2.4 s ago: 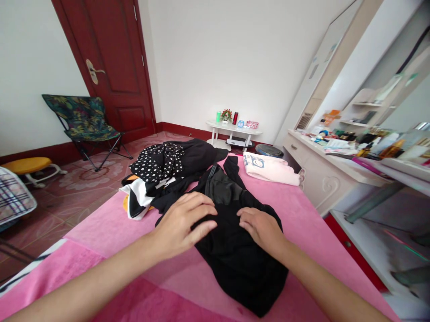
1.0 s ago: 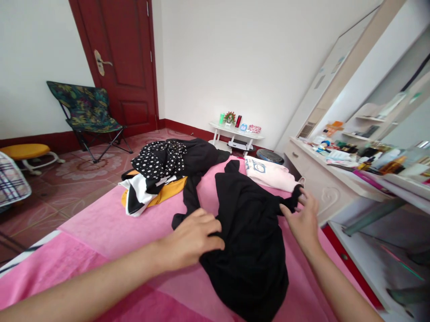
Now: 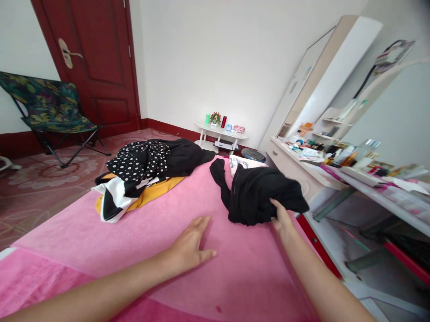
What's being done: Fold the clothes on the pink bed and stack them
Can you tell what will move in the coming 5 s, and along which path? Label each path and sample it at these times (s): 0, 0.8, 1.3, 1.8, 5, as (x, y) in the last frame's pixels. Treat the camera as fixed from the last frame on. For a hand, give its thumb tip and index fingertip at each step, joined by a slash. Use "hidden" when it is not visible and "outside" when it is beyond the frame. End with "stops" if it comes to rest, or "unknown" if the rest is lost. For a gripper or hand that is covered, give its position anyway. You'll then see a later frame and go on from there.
black long-sleeved top: (259, 193) (259, 191) (251, 244) (230, 222) (214, 275)
left hand: (214, 252)/(210, 216) (218, 157)/(214, 149) (174, 144)/(177, 140) (174, 273)/(204, 246) (134, 252)/(158, 246)
right hand: (271, 198)/(270, 197) (326, 186)/(338, 177) (330, 202)/(330, 195) (279, 274)/(261, 239) (328, 258)/(327, 247)

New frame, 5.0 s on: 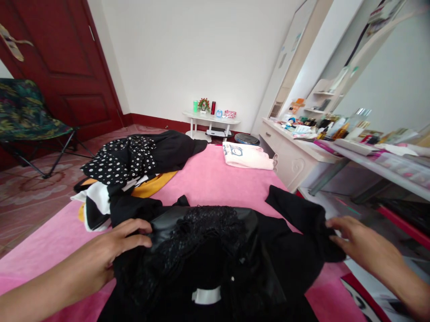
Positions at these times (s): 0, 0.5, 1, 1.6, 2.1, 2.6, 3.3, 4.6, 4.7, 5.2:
black long-sleeved top: (218, 264) (213, 263) (222, 214) (222, 226) (218, 228) (221, 225) (222, 218) (209, 214) (213, 204) (217, 210)
right hand: (328, 232)/(326, 222) (315, 276)/(297, 273) (303, 162)/(302, 160) (279, 213)/(276, 209) (257, 210)/(256, 208) unknown

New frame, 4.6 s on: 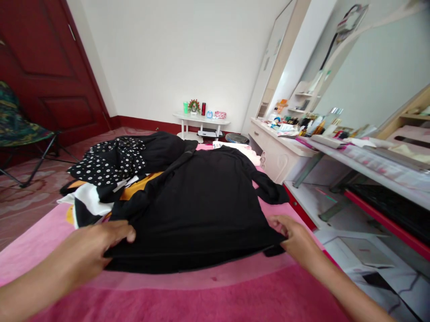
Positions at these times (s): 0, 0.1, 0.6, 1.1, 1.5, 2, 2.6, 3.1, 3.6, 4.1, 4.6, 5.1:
black long-sleeved top: (202, 210) (205, 201) (209, 207) (214, 213) (214, 213) (214, 213) (214, 213) (214, 213) (214, 213) (208, 218) (209, 223) (210, 225)

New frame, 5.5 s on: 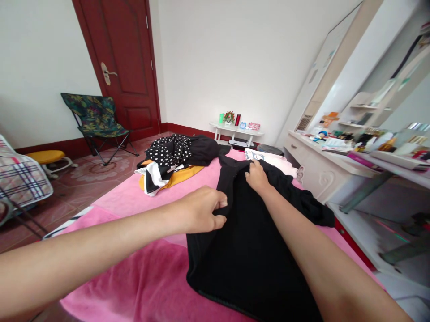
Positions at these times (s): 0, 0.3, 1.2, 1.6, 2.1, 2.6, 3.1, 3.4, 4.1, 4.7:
black long-sleeved top: (252, 233) (260, 229) (264, 215) (259, 210) (257, 205) (260, 203) (253, 202) (259, 205) (262, 210) (255, 195)
left hand: (223, 219)/(219, 217) (253, 267)/(247, 259) (239, 190)/(237, 180) (237, 190)/(239, 182) (241, 192)/(244, 184) (245, 202)/(250, 203) (244, 194)/(244, 182) (246, 198)/(242, 186) (247, 198)/(243, 186) (235, 183)/(240, 183)
right hand: (247, 172)/(249, 166) (258, 189)/(256, 187) (285, 173)/(284, 168) (252, 173)/(252, 173) (261, 169)/(259, 166) (242, 164)/(243, 166) (242, 169)/(243, 164) (259, 167)/(258, 167) (323, 133)/(321, 135) (300, 129)/(295, 124)

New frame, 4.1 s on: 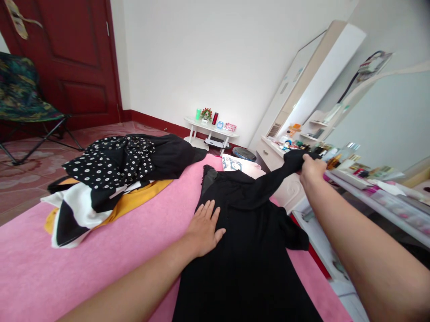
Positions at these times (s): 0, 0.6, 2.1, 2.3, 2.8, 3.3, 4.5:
black long-sleeved top: (242, 241) hidden (240, 287) (239, 296) (240, 271) (238, 260) (234, 262)
left hand: (225, 228)/(220, 209) (212, 211)/(217, 209) (215, 217)/(220, 211) (214, 210)/(219, 209) (226, 231)/(228, 216) (225, 233)/(229, 216) (216, 195)/(219, 195)
right hand: (304, 153)/(301, 153) (323, 177)/(313, 165) (250, 251)/(242, 245) (253, 263)/(247, 237) (289, 240)/(287, 232) (308, 223)/(309, 220) (311, 318)/(309, 314)

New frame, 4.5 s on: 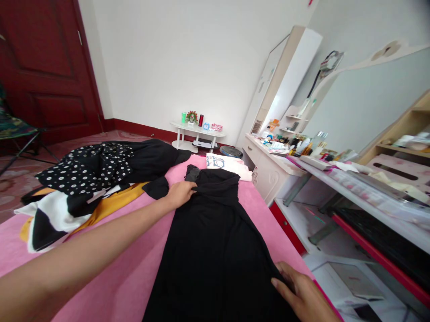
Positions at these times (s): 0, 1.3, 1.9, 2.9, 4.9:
black long-sleeved top: (212, 246) (202, 226) (203, 222) (202, 259) hidden
left hand: (195, 190)/(198, 189) (196, 183)/(198, 176) (203, 179)/(200, 174) (196, 211)/(204, 199) (212, 191)/(211, 191)
right hand: (273, 279)/(273, 277) (226, 183)/(223, 179) (221, 173)/(223, 172) (229, 215)/(225, 208) unknown

